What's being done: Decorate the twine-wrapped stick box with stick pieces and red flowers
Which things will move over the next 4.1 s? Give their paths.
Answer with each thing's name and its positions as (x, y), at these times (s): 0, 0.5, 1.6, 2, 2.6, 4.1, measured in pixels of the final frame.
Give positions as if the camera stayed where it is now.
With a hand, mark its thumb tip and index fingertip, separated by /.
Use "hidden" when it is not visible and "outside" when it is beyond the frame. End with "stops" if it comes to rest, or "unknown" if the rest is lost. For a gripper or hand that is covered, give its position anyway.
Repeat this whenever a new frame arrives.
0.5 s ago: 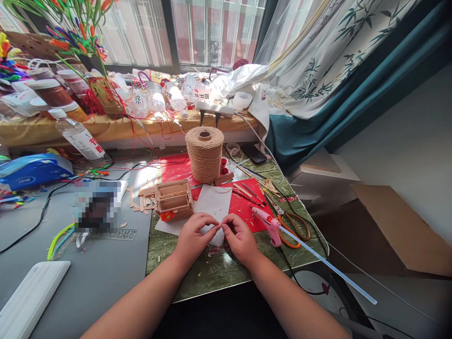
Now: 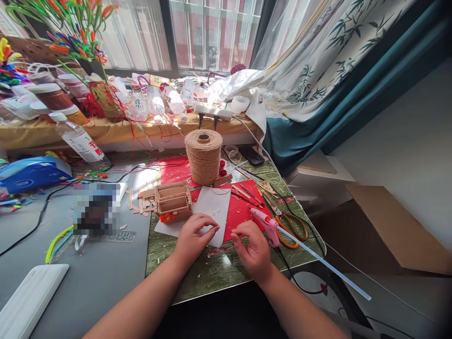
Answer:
pink hot glue gun with long glue stick: (268, 224) (269, 227) (259, 232) (254, 238) (252, 239) (262, 221)
right hand: (234, 238)/(231, 236) (273, 248)/(282, 241) (249, 237)/(249, 234) (246, 245)/(242, 238) (243, 246)/(239, 238) (255, 225)/(252, 223)

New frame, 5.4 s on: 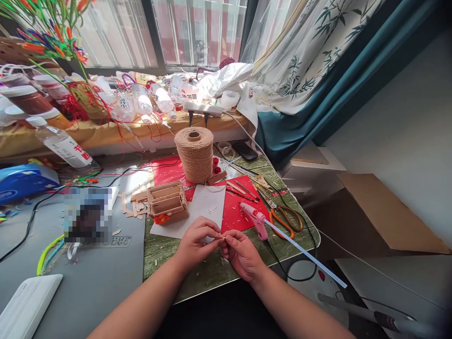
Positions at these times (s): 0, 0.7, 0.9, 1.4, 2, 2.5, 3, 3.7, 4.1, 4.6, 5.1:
twine-wrapped stick box: (167, 202) (167, 202) (167, 202) (168, 196) (176, 202) (177, 211) stops
small wooden stick piece: (224, 238) (224, 239) (224, 238) (208, 205) (210, 211) (202, 226) (196, 221) (192, 219) (191, 220) hidden hidden
left hand: (222, 240)/(222, 239) (223, 241)/(223, 241) (221, 238)/(219, 239) (188, 212)/(182, 203) (177, 218)/(173, 214) (178, 231)/(173, 229) stops
right hand: (227, 237)/(226, 237) (227, 238)/(226, 237) (229, 236)/(228, 236) (208, 203)/(208, 205) (210, 211)/(209, 212) (204, 230)/(203, 230) (197, 224)/(196, 226) (196, 223)/(195, 225) (192, 222)/(192, 222) (199, 232)/(190, 224) (200, 235)/(190, 225)

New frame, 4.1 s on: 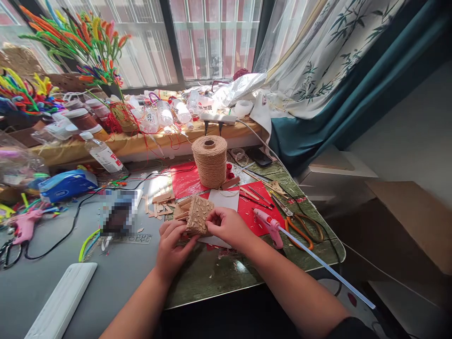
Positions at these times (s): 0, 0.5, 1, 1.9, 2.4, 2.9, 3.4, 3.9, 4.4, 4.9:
twine-wrapped stick box: (196, 215) (196, 214) (196, 213) (182, 213) (192, 226) (205, 218) (204, 219) (197, 223) (185, 211) (205, 217)
left hand: (196, 234)/(192, 230) (196, 233)/(191, 229) (195, 233)/(191, 229) (177, 228)/(174, 224) (165, 225)/(176, 214) (188, 221)/(197, 214) (186, 223)/(197, 215) (174, 219)/(193, 212) (189, 232)/(170, 205) (199, 235)/(205, 223)
right hand: (207, 224)/(206, 224) (213, 234)/(205, 225) (214, 237)/(205, 226) (219, 228)/(218, 217) (215, 242)/(215, 214) (222, 227)/(220, 210) (218, 237)/(222, 210) (214, 248)/(218, 218) (220, 238)/(219, 212) (210, 250)/(226, 203)

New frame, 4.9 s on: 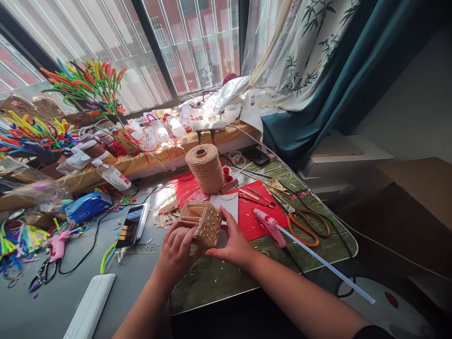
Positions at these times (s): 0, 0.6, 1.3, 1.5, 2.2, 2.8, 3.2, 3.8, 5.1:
twine-wrapped stick box: (201, 223) (207, 217) (218, 206) (225, 210) (209, 221) (193, 230) (196, 225) stops
left hand: (199, 241)/(200, 229) (201, 244)/(173, 214) (177, 233)/(174, 241) (169, 232)/(177, 245) (191, 247)/(179, 217) (191, 254)/(177, 214) (195, 247)/(181, 212) (193, 243)/(176, 211) (191, 242)/(177, 211)
right hand: (207, 255)/(221, 207) (218, 236)/(220, 206) (243, 208)/(222, 208) (245, 207)/(218, 210) (224, 229)/(213, 211) (207, 253)/(210, 214) (207, 240)/(209, 213) stops

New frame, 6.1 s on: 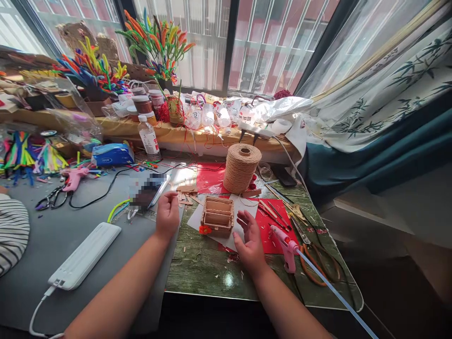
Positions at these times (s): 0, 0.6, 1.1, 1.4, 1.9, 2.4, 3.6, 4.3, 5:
twine-wrapped stick box: (218, 217) (213, 218) (219, 205) (219, 202) (197, 204) (200, 208) (209, 215) stops
right hand: (237, 233)/(245, 213) (218, 235)/(233, 203) (232, 204)/(223, 195) (235, 202)/(227, 192) (211, 218)/(224, 195) (218, 217)/(219, 202) (205, 229)/(205, 210) (216, 229)/(225, 200) (209, 241)/(206, 238)

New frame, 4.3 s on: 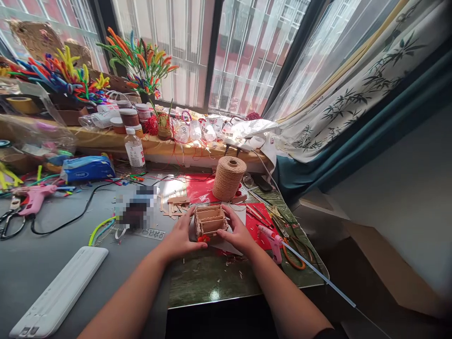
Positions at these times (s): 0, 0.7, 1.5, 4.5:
left hand: (204, 244)/(195, 207) (205, 241)/(198, 206) (205, 240)/(199, 207) (187, 201)/(191, 201)
right hand: (219, 232)/(223, 206) (212, 244)/(210, 243) (212, 243)/(208, 239) (237, 176)/(240, 174)

